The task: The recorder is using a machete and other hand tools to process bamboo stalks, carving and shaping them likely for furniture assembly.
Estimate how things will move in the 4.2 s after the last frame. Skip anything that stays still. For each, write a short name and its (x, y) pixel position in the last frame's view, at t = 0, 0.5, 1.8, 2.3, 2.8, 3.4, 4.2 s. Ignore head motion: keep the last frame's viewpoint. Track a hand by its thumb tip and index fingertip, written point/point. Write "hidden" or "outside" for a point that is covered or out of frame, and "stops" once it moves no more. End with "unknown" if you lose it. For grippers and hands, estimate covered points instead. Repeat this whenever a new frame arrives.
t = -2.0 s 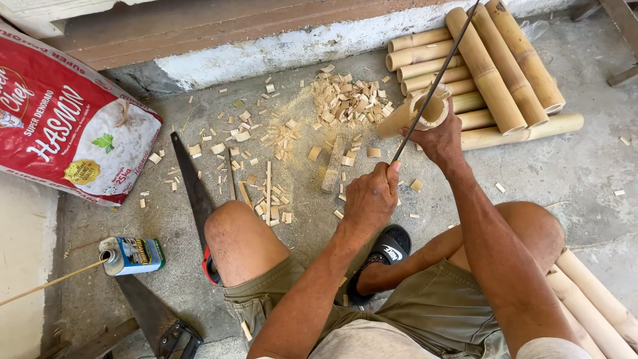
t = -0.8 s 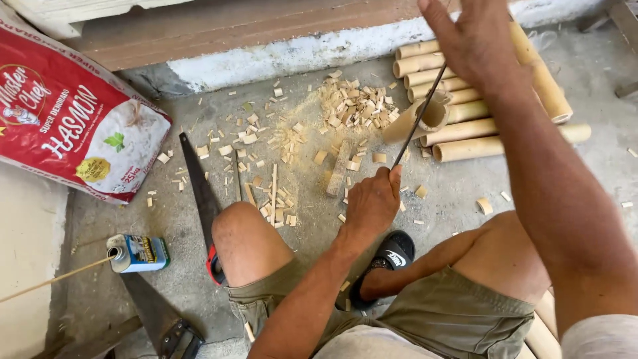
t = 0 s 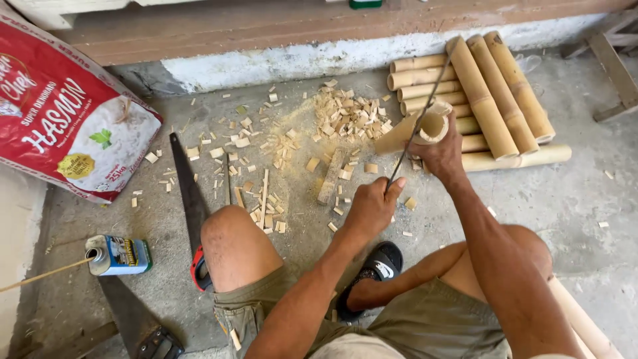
machete: (412, 137) (430, 101) (439, 129) (430, 125) (424, 123) (379, 138) (402, 163)
notched bamboo tube: (412, 131) (412, 128) (416, 133) (417, 134) (417, 128) (429, 130) (419, 128)
left hand: (401, 184)/(391, 203) (398, 179)/(393, 193) (409, 185)/(401, 200) (406, 180)/(397, 198) (401, 176)/(393, 192) (373, 182)/(384, 202) (387, 200)/(390, 223)
right hand: (400, 145)/(428, 114) (402, 143)/(431, 115) (407, 148)/(438, 119) (405, 146)/(436, 115) (406, 143)/(438, 113) (418, 143)/(443, 115) (416, 142)/(445, 115)

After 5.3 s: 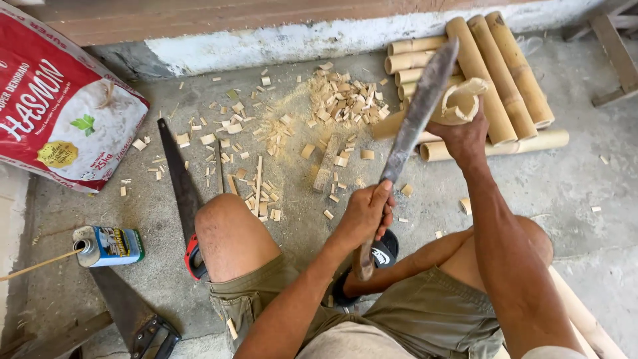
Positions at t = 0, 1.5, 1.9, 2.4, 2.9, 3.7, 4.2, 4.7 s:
machete: (403, 150) (399, 158) (421, 107) (429, 105) (429, 100) (377, 136) (408, 158) (436, 110)
notched bamboo tube: (431, 112) (421, 116) (414, 118) (414, 124) (416, 116) (422, 123) (430, 125) (423, 122)
left hand: (388, 182)/(391, 208) (392, 189)/(394, 211) (389, 171)/(387, 188) (394, 164)/(391, 180) (397, 162)/(391, 181) (369, 167)/(377, 193) (387, 175)/(398, 206) (400, 171)/(396, 183)
right hand: (420, 118)/(454, 90) (409, 134)/(439, 103) (398, 137)/(432, 106) (396, 139)/(430, 108) (398, 137)/(425, 108) (412, 139)/(427, 118) (416, 141)/(428, 125) (407, 140)/(427, 117)

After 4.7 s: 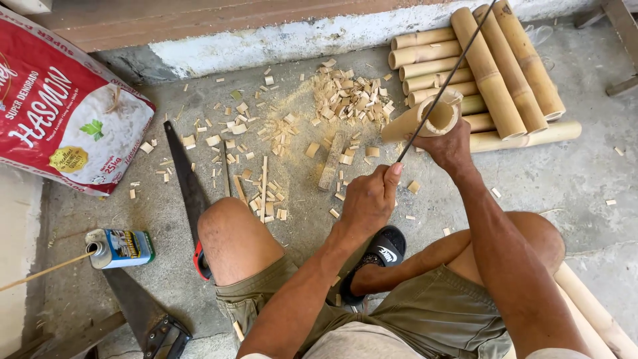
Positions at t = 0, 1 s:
machete: (433, 106) (350, 122)
left hand: (397, 168)/(394, 181) (346, 182)/(348, 190)
right hand: (406, 136)/(426, 112) (405, 116)/(441, 95)

